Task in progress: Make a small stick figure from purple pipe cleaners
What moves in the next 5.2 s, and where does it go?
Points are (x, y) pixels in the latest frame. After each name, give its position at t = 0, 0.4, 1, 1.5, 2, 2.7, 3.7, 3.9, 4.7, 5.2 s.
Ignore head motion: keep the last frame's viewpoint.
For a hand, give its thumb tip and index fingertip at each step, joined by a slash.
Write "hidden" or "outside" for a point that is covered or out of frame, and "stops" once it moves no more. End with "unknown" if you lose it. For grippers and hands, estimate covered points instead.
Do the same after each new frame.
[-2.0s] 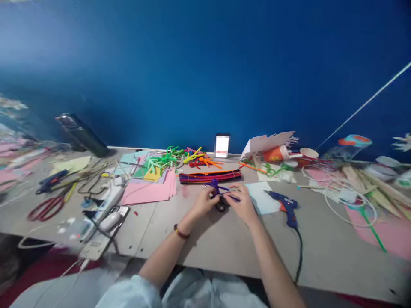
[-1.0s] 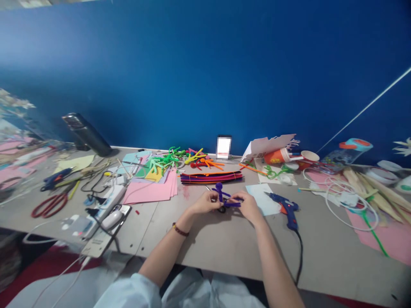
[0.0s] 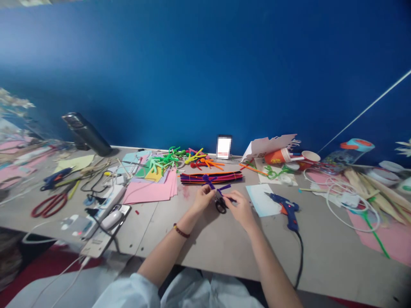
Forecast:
purple pipe cleaner stick figure: (216, 190) (216, 190) (220, 197) (217, 192) (216, 190) (221, 197) (216, 189) (217, 190) (215, 190) (222, 197)
left hand: (218, 190)/(214, 194) (219, 190)/(215, 195) (222, 205)/(219, 205) (221, 199)/(217, 201) (220, 192)/(216, 195) (224, 205)/(221, 206) (219, 191)/(214, 195) (220, 193)/(216, 196) (222, 194)/(220, 196) (226, 204)/(225, 203)
right hand: (226, 197)/(222, 196) (226, 197)/(223, 198) (229, 198)/(228, 199) (226, 199)/(226, 200) (227, 199)/(225, 201) (231, 198)/(229, 200) (228, 199)/(225, 199) (229, 199)/(226, 200) (230, 198)/(227, 199) (231, 194)/(230, 195)

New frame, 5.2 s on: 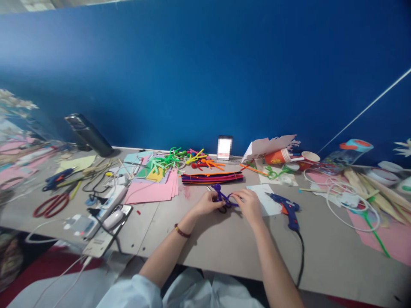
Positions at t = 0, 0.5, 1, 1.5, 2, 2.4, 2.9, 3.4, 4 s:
purple pipe cleaner stick figure: (223, 197) (214, 190) (217, 193) (216, 191) (220, 199) (215, 191) stops
left hand: (227, 204)/(226, 203) (218, 190)/(213, 195) (225, 197)/(220, 201) (224, 194)/(223, 198) (226, 206)/(225, 207) (220, 194)/(220, 195) (220, 191)/(217, 196) (223, 196)/(222, 197) (221, 192)/(218, 193)

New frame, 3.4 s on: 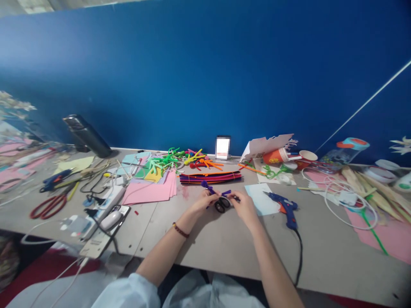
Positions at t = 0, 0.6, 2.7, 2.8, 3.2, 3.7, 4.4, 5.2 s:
right hand: (230, 196)/(227, 197) (226, 197)/(225, 199) (229, 193)/(232, 187) (226, 194)/(227, 190) (227, 195)/(224, 196) stops

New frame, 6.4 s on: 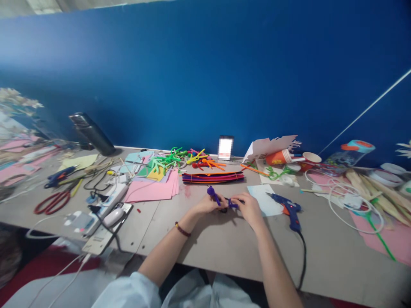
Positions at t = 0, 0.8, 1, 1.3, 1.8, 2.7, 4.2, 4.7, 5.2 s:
purple pipe cleaner stick figure: (218, 199) (213, 191) (213, 191) (212, 193) (218, 200) (213, 191) (213, 197) (212, 193) (210, 192)
left hand: (228, 205)/(226, 205) (221, 192)/(219, 195) (221, 191)/(218, 196) (222, 192)/(221, 196) (227, 202)/(225, 205) (222, 191)/(218, 197) (226, 205)/(224, 209) (221, 192)/(220, 196) (221, 190)/(217, 197)

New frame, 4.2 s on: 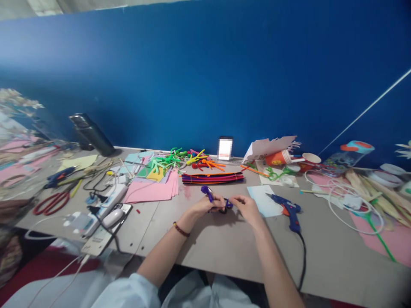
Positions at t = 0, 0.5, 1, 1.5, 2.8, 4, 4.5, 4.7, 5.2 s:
purple pipe cleaner stick figure: (213, 198) (212, 193) (210, 192) (215, 199) (216, 199) (211, 193) (213, 197) (222, 205) (212, 193)
left hand: (225, 206)/(224, 209) (220, 193)/(219, 196) (221, 191)/(217, 197) (227, 206)/(226, 208) (225, 201)/(224, 203) unknown

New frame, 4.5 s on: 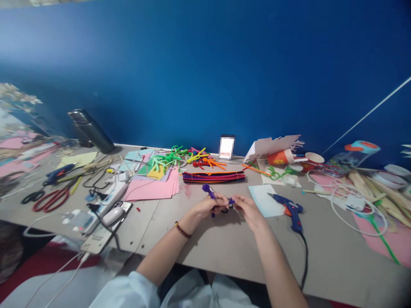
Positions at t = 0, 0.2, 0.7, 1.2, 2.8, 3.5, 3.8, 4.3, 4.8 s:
purple pipe cleaner stick figure: (214, 196) (223, 205) (213, 192) (217, 198) (217, 199) (211, 193) (212, 194) (217, 198) (212, 194)
left hand: (228, 203)/(227, 207) (228, 212)/(230, 214) (224, 193)/(223, 197) (229, 205)/(227, 208) unknown

